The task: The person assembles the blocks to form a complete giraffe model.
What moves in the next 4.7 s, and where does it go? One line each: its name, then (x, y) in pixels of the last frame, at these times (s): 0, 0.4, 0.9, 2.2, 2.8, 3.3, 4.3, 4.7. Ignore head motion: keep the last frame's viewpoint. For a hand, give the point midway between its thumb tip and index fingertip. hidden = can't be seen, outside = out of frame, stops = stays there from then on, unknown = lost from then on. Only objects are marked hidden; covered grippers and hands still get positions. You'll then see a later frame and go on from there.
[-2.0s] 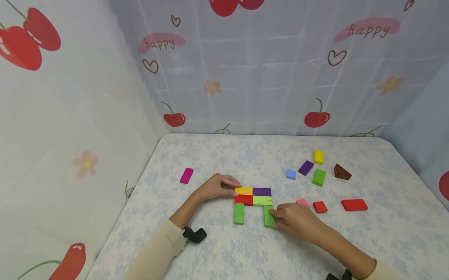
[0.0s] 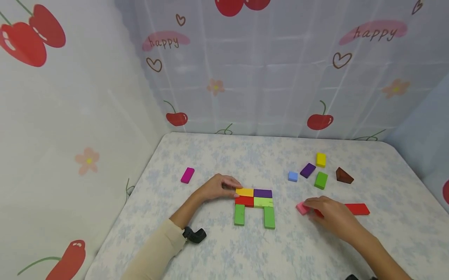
pink square block: (302, 208) (301, 209) (295, 203) (257, 219) (245, 231) (246, 238) (241, 231) (239, 229)
right hand: (308, 213) (304, 211) (300, 207) (261, 223) (247, 234) (247, 241) stops

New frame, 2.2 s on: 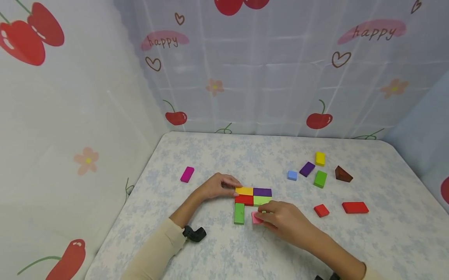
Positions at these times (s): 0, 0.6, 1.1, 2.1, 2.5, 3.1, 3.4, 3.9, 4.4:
pink square block: (257, 218) (245, 230) (246, 237) (240, 230) stops
right hand: (260, 222) (247, 233) (247, 240) (248, 243) (245, 242) (256, 229) (274, 219) (307, 210) (318, 210)

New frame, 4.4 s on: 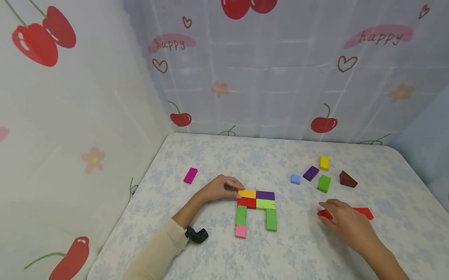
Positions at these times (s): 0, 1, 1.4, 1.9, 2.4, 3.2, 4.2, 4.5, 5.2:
red square block: (325, 214) (316, 218) (306, 221) (294, 229) (285, 242) (283, 245) (274, 236) stops
right hand: (321, 215) (317, 222) (307, 225) (297, 236) (286, 249) (287, 254) (278, 252) (277, 250) (281, 242)

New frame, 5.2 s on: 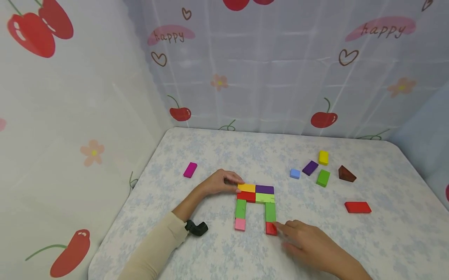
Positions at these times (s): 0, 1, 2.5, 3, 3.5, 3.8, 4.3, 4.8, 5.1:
long red rectangular block: (358, 207) (358, 207) (334, 199) (305, 194) (289, 191) (284, 189) (282, 188) stops
right hand: (280, 236) (360, 205) (334, 202) (306, 198) (291, 196) (286, 195) (284, 191) stops

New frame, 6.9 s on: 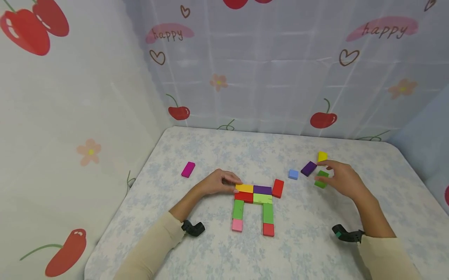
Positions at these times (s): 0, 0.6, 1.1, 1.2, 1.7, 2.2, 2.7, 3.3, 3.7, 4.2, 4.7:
bright green rectangular block: (321, 179) (321, 179) (319, 176) (317, 175) (300, 175) (286, 172) (282, 171) stops
right hand: (318, 173) (324, 182) (321, 179) (319, 178) (301, 177) (288, 175) stops

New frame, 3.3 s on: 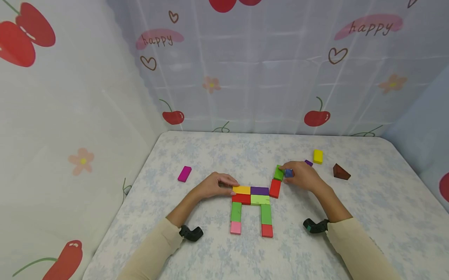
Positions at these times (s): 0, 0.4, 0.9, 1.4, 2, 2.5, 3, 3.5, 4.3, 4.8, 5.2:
dark purple rectangular block: (308, 163) (308, 163) (308, 163) (308, 163) (308, 163) (304, 166) (303, 165) (295, 161) (284, 159) (282, 161) (281, 161)
right hand: (284, 175) (283, 175) (283, 175) (282, 175) (300, 163) (306, 168) (304, 167) (297, 162) (285, 159) stops

